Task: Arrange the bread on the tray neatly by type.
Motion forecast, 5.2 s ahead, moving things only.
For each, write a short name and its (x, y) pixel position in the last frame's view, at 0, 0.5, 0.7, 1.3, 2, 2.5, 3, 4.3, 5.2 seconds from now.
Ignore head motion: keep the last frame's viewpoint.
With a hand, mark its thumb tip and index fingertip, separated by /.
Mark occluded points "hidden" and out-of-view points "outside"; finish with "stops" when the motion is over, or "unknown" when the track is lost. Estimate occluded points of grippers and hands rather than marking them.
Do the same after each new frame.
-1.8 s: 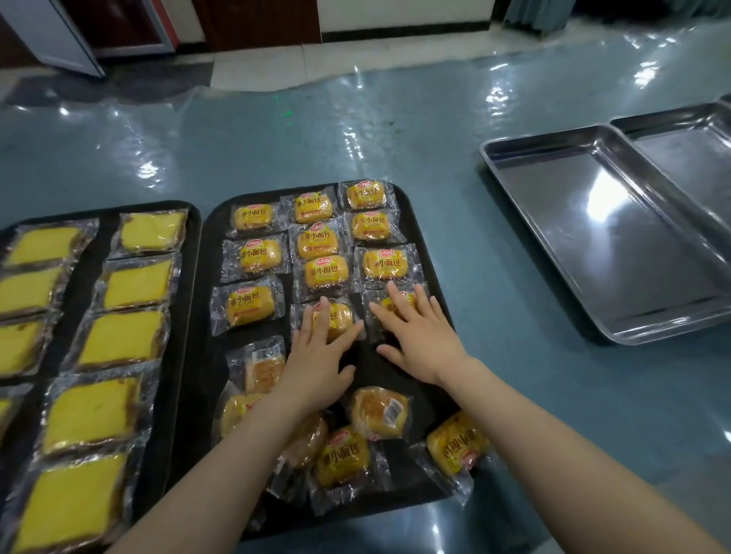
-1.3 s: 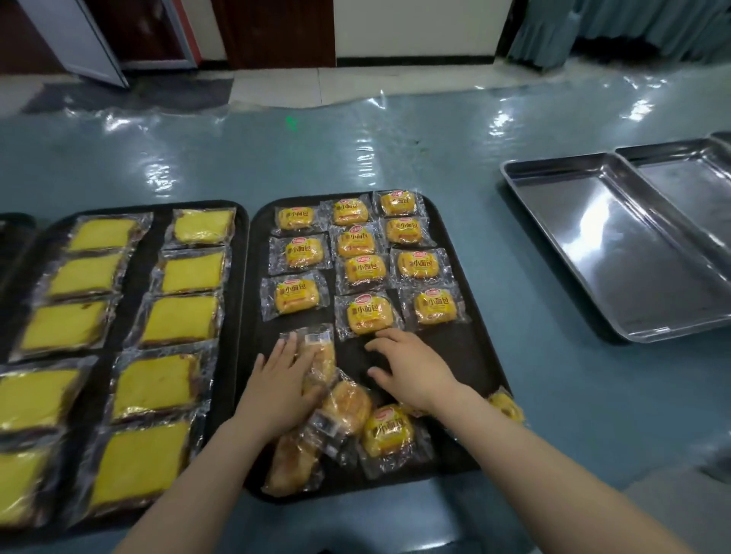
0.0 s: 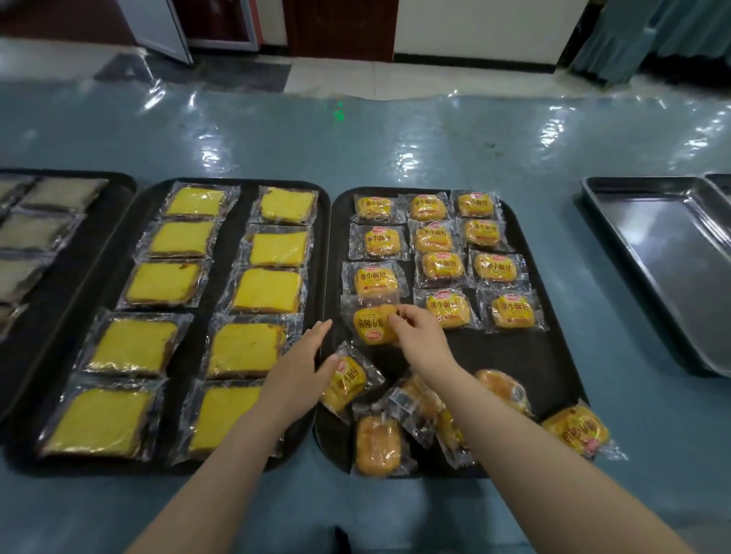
wrapped small yellow bun: (342, 383) (342, 383) (342, 383) (342, 383) (349, 380) (370, 374) (375, 366) stops
wrapped small yellow bun: (418, 400) (418, 400) (418, 400) (418, 400) (418, 400) (418, 400) (418, 400) (449, 349) (447, 365)
left hand: (339, 352)/(328, 313) (369, 325)/(363, 283) (368, 303)/(364, 298) (331, 319)/(328, 302) (333, 391)/(338, 371) (340, 355)/(350, 337) (395, 406)/(393, 363) (402, 398)/(394, 356) (397, 408)/(390, 352)
right hand: (390, 312)/(382, 314) (390, 300)/(381, 287) (379, 301)/(385, 273) (402, 318)/(394, 289) (377, 377)/(369, 348) (397, 379)/(391, 347) (410, 379)/(416, 341) (470, 343)/(492, 325) (445, 402)/(444, 362)

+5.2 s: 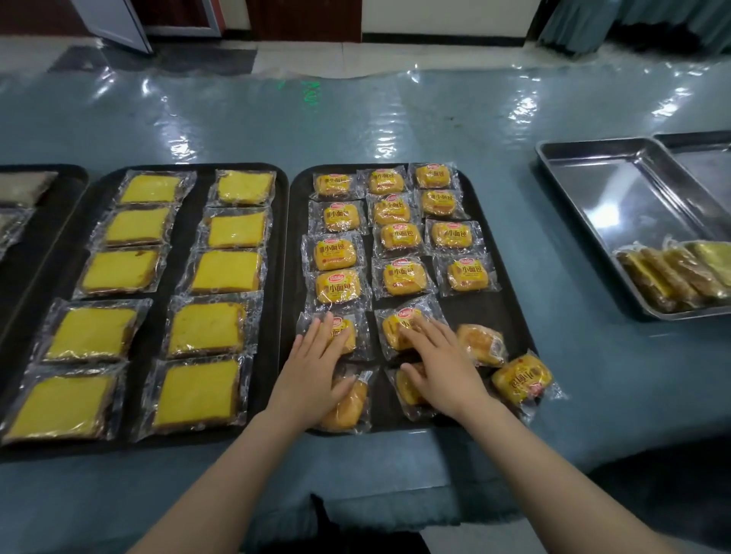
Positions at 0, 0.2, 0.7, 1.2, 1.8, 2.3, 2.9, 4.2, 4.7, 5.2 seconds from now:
wrapped small yellow bun: (413, 385) (414, 385) (414, 388) (423, 385) (423, 385) (423, 385) (414, 390) (438, 382) stops
wrapped small yellow bun: (481, 344) (481, 344) (481, 344) (481, 344) (481, 344) (481, 344) (481, 344) (489, 326) (477, 316) (471, 317)
left hand: (356, 370)/(347, 319) (351, 373)/(350, 347) (360, 433)/(368, 372) (339, 378)/(335, 395) (320, 375)/(306, 381) (317, 380)/(303, 392) (338, 388)/(334, 369) (467, 304)/(470, 309) (443, 303)/(448, 306) (431, 318)/(414, 286)
right hand: (402, 362)/(401, 325) (425, 376)/(419, 363) (413, 415)/(412, 368) (359, 388)/(364, 346) (361, 386)/(364, 365) (358, 403)/(334, 372) (432, 385)/(418, 361) (497, 310)/(497, 296) (483, 295)/(486, 280) (479, 319)/(473, 290)

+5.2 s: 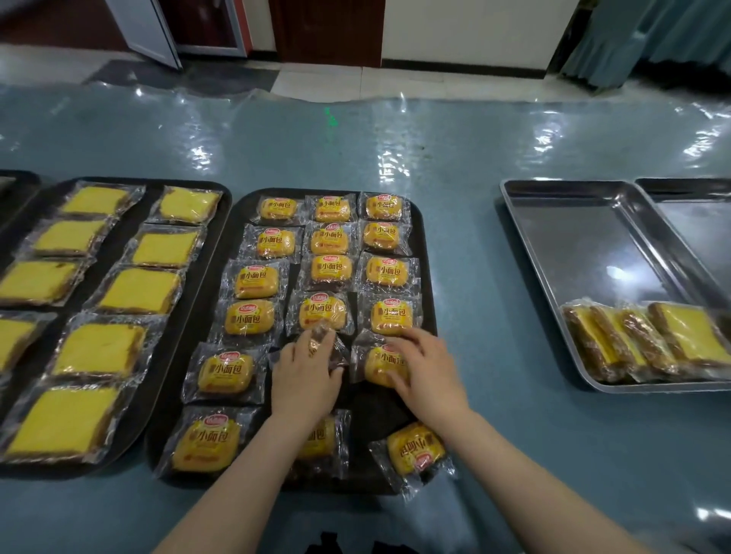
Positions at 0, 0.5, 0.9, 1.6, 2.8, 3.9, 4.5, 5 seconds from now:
wrapped small yellow bun: (308, 356) (303, 364) (297, 373) stops
wrapped small yellow bun: (415, 449) (415, 449) (413, 447) (363, 441) (395, 449) (384, 443) (397, 445) (397, 445)
left hand: (337, 362)/(327, 325) (337, 387)/(346, 348) (349, 414)/(358, 372) (363, 440)/(365, 409) (365, 423)/(354, 425) (332, 463)/(347, 426) (295, 448)/(299, 394) (298, 460)/(300, 393)
right hand: (388, 368)/(387, 335) (394, 387)/(384, 347) (422, 444)/(427, 407) (376, 442)/(365, 428) (424, 407)/(415, 410) (371, 452)/(362, 413) (338, 450)/(340, 402) (340, 450)/(336, 406)

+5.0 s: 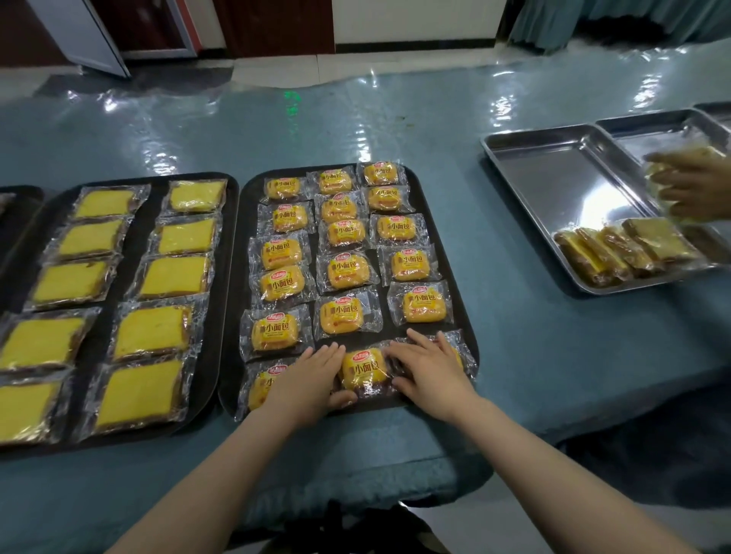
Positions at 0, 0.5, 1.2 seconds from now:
left hand: (358, 387)/(346, 336) (322, 347)/(300, 303) (323, 306)/(304, 272)
right hand: (391, 374)/(380, 340) (357, 328)/(325, 296) (391, 292)/(381, 266)

